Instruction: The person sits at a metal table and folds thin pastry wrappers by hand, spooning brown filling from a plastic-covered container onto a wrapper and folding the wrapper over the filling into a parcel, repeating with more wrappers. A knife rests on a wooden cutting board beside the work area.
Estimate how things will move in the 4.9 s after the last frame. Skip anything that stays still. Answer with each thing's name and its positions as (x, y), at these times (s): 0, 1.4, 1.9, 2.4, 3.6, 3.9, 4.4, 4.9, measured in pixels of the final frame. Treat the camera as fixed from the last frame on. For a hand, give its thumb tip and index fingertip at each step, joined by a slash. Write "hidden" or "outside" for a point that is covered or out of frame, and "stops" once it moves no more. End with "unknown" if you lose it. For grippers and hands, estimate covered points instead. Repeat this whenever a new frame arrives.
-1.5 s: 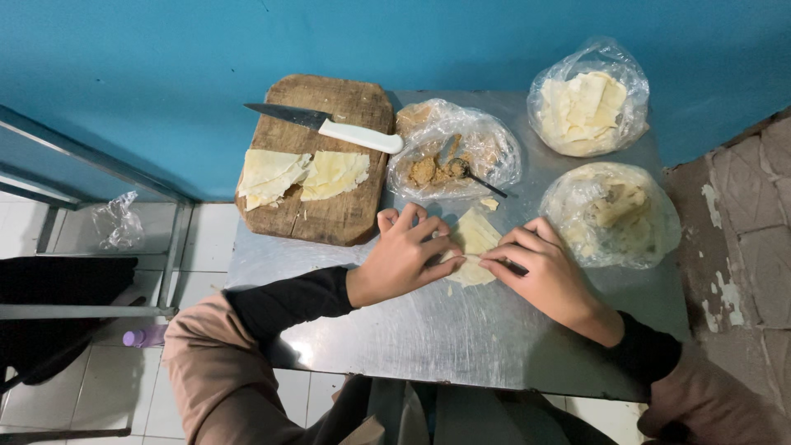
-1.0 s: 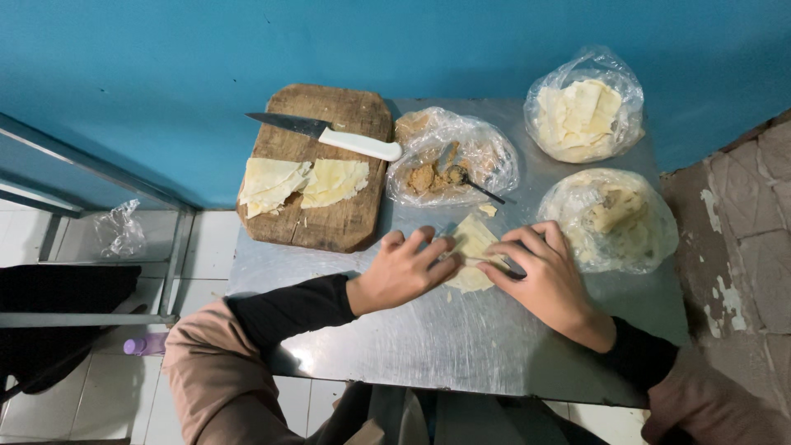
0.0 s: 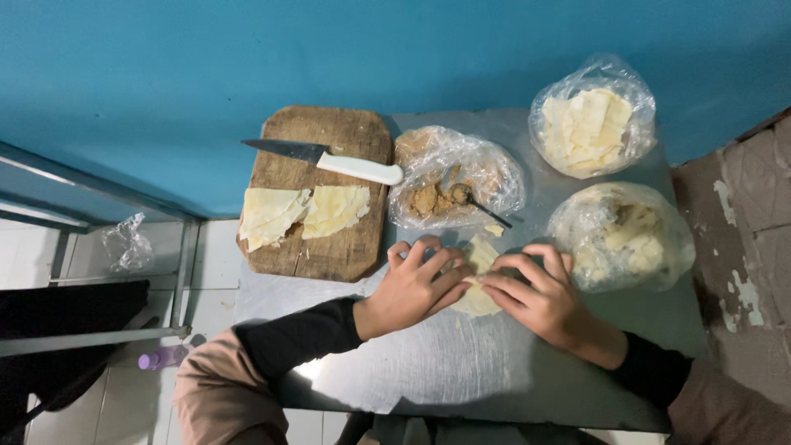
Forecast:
small black spoon: (482, 208) (482, 208) (482, 208) (482, 208) (482, 208) (482, 208) (482, 208) (476, 188)
thin pastry wrapper: (473, 274) (477, 253) (487, 236) outside hidden hidden hidden hidden
left hand: (464, 288)/(467, 268) (454, 294)/(462, 282) (447, 296)/(452, 280) (442, 295)/(455, 286) (439, 326)/(452, 302) (433, 296)/(456, 287) (446, 298)/(466, 284) (451, 298)/(456, 284)
right hand: (490, 292)/(485, 279) (488, 273)/(483, 252) (479, 251)/(483, 237) outside (535, 333)/(517, 344) outside (512, 256)/(518, 217) (499, 201)/(493, 183)

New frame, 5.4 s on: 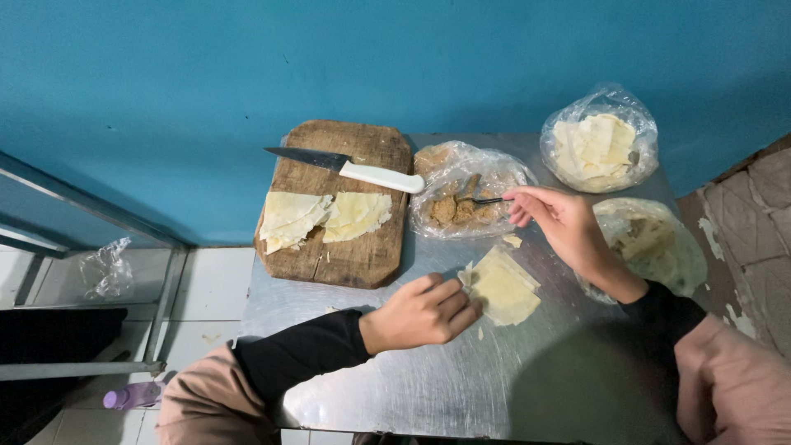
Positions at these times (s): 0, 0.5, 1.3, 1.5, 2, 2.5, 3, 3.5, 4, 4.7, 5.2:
small black spoon: (487, 200) (485, 200) (492, 198) (498, 197) (517, 209) (531, 280) (536, 301) (524, 224) (488, 203) (521, 228) (534, 284)
left hand: (461, 310)/(476, 300) (457, 310)/(481, 294) (456, 310)/(475, 296) (457, 310)/(475, 296) (455, 305)/(473, 294) (474, 298)/(463, 289) (475, 298)/(464, 288) (474, 306)/(468, 294) (474, 312)/(469, 295) (477, 312)/(462, 300) (479, 307)/(460, 299)
right hand: (522, 201)/(506, 195) (520, 190)/(501, 192) (530, 189)/(510, 190) (534, 187)/(516, 190) (561, 200)/(542, 203) (581, 279)/(558, 275) (578, 332)/(567, 309) (557, 245)/(549, 226) (517, 202)/(503, 196) (570, 227)/(551, 224) (582, 287)/(561, 281)

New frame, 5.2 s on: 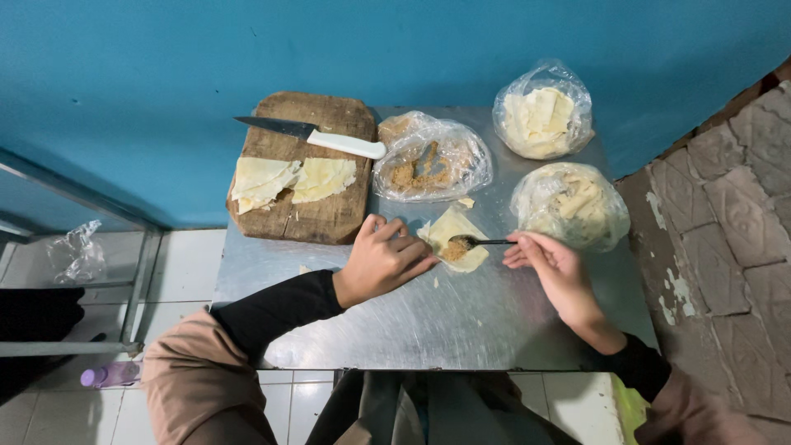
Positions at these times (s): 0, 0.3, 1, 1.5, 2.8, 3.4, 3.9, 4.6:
small black spoon: (487, 242) (476, 253) (473, 181) (445, 179) stops
left hand: (435, 259)/(419, 253) (435, 260)/(423, 251) (439, 261)/(429, 251) (444, 267)/(449, 251) (444, 276)/(445, 256) (440, 275)/(450, 252) (436, 279)/(446, 256) (446, 267)/(436, 256)
right hand: (527, 242)/(510, 239) (516, 273)/(506, 257) (497, 202)/(492, 186) (473, 231)/(469, 207) (470, 274)/(463, 258) (472, 275)/(461, 260) (489, 280)/(464, 267) (467, 261)/(470, 250)

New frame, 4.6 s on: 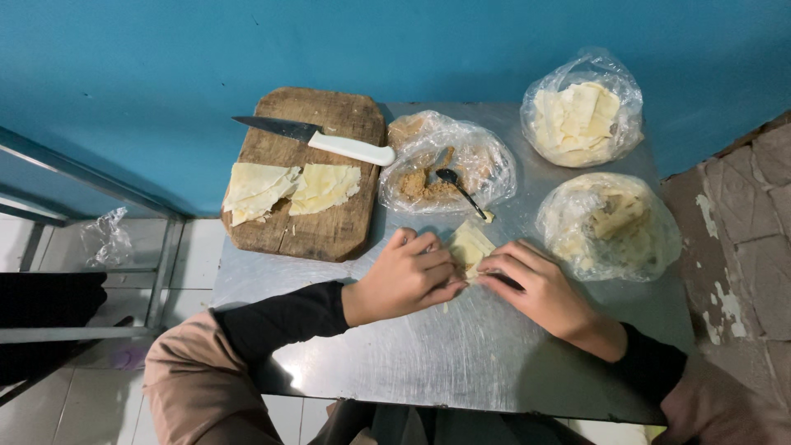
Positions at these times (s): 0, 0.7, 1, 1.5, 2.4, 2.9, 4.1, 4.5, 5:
small black spoon: (461, 190) (461, 190) (461, 190) (461, 190) (461, 190) (461, 190) (487, 242) (500, 245) (502, 243)
left hand: (459, 290)/(448, 276) (455, 294)/(450, 273) (459, 285)/(451, 271) (455, 273)/(444, 266) (455, 278)/(443, 267) (441, 283)/(460, 267) stops
right hand: (483, 284)/(487, 272) (484, 294)/(481, 276) (486, 287)/(480, 273) (486, 273)/(485, 261) (487, 286)/(485, 269) (486, 285)/(482, 270) (521, 230)/(507, 231) (534, 237)/(521, 236) (532, 230)/(516, 234)

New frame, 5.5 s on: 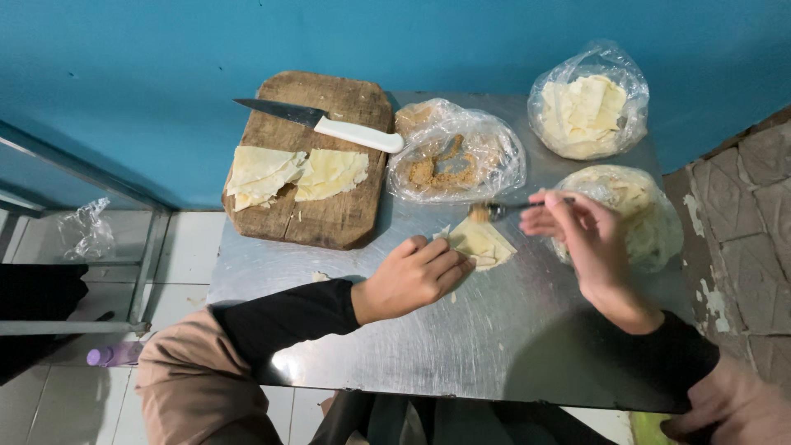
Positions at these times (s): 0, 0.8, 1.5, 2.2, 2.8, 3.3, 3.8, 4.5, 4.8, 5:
small black spoon: (514, 208) (481, 184) stops
thin pastry wrapper: (480, 242) (483, 243) (475, 242) (471, 239) (471, 244) (471, 243) (471, 234) (473, 227) stops
left hand: (447, 274)/(469, 258) (461, 270)/(468, 256) (457, 269)/(454, 256) (457, 261)/(453, 250) (462, 257)/(456, 243) (460, 257)/(458, 239) (463, 246)/(464, 224) (455, 244)/(466, 225) (457, 246)/(465, 223) (458, 251)/(462, 208)
right hand: (554, 199)/(536, 199) (489, 208)/(483, 175) (495, 273)/(490, 257) (496, 263)/(479, 248) (492, 255)/(476, 243) (487, 259)/(482, 243) (489, 251)/(479, 234) (494, 244)/(480, 225) stops

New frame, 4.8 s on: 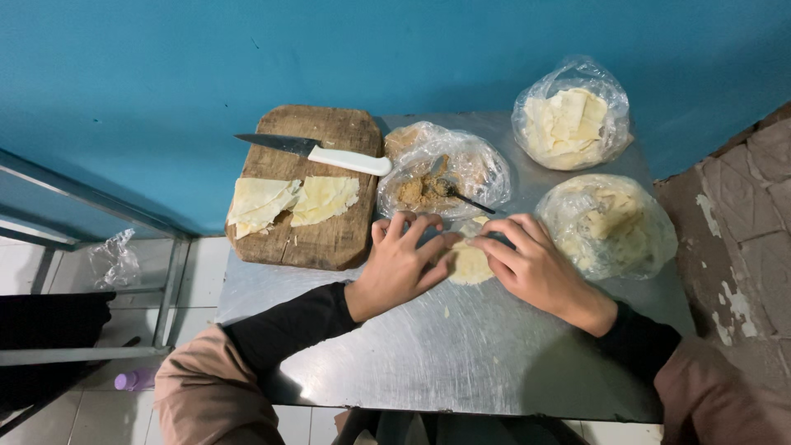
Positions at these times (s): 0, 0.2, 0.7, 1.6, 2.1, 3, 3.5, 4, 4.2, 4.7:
small black spoon: (468, 200) (468, 200) (468, 200) (468, 200) (468, 200) (468, 200) (468, 200) (448, 172) (449, 177) (457, 183)
thin pastry wrapper: (465, 239) (462, 238) (463, 231) outside hidden hidden hidden hidden hidden hidden
left hand: (451, 260)/(457, 237) (452, 265)/(452, 223) (453, 264)/(442, 226) (436, 251)/(426, 223) (437, 252)/(433, 225) (432, 277)/(437, 258) (423, 277)/(433, 266) (433, 271)/(451, 260) stops
right hand: (491, 256)/(474, 239) (491, 255)/(476, 235) (476, 242)/(475, 222) outside/(581, 438) (514, 364)/(514, 349) outside (495, 230)/(497, 195) (471, 175)/(459, 167) (476, 176)/(462, 172) (487, 171)/(471, 176)

